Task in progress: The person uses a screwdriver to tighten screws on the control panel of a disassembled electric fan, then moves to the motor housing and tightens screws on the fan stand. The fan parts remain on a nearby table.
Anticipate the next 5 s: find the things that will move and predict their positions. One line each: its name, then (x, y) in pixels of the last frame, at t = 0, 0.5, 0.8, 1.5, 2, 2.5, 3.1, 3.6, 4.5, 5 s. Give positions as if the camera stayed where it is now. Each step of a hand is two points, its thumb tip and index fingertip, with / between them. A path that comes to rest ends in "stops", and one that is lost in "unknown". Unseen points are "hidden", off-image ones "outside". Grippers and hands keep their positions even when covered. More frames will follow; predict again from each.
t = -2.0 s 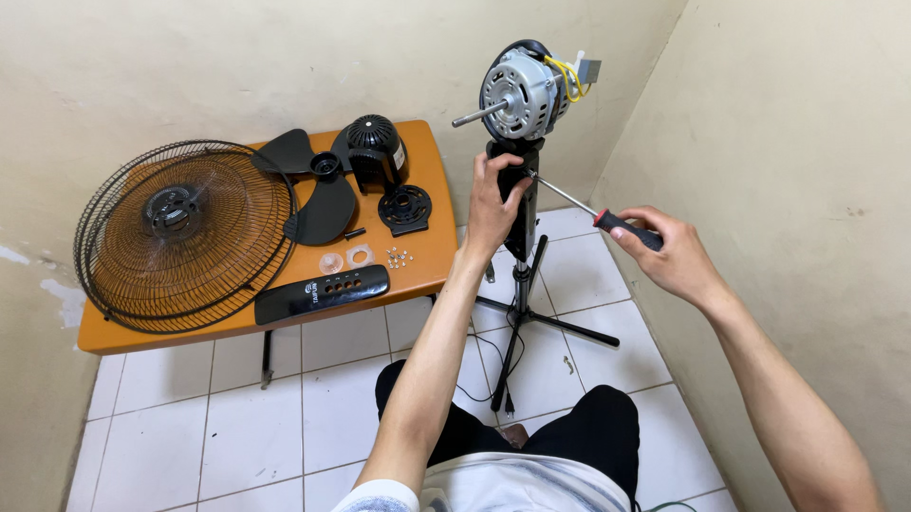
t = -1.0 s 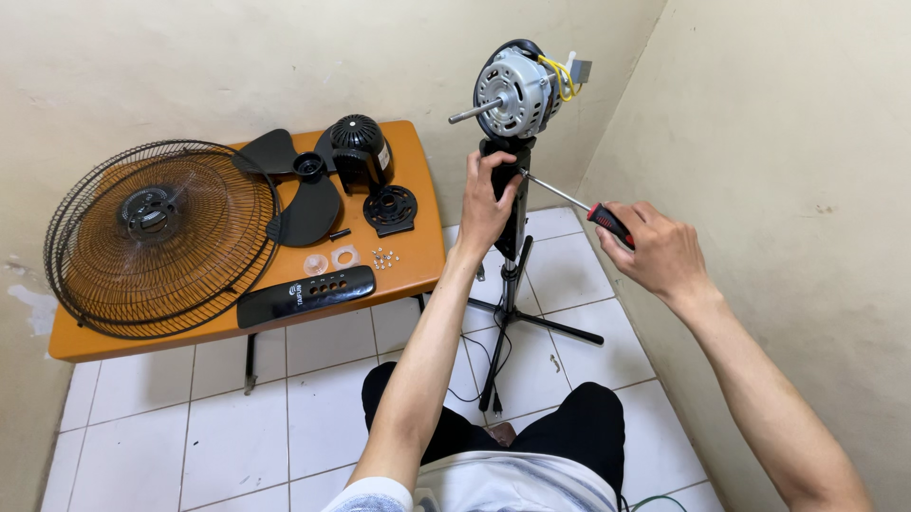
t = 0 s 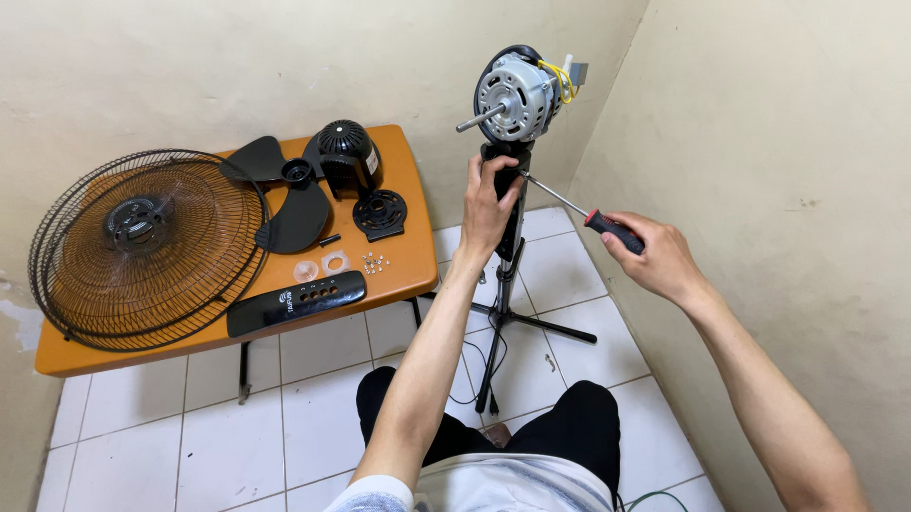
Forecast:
right hand: (604, 238)/(606, 217) (612, 229)/(611, 217) (618, 214)/(611, 231) (623, 221)/(618, 233) (618, 230)/(623, 217) (610, 239)/(607, 219) (626, 234)/(610, 230) (620, 246)/(622, 219) (618, 248)/(616, 221) (623, 237)/(613, 242)

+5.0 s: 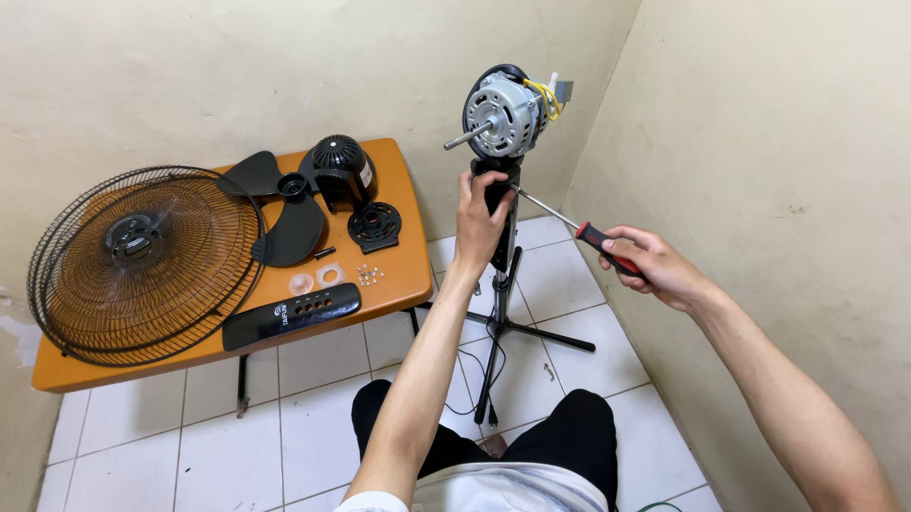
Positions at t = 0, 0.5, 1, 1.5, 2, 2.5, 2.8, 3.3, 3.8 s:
right hand: (608, 242)/(599, 248) (607, 242)/(609, 241) (604, 255)/(610, 233) (606, 255)/(606, 232) (609, 251)/(609, 230) (606, 255)/(613, 229) stops

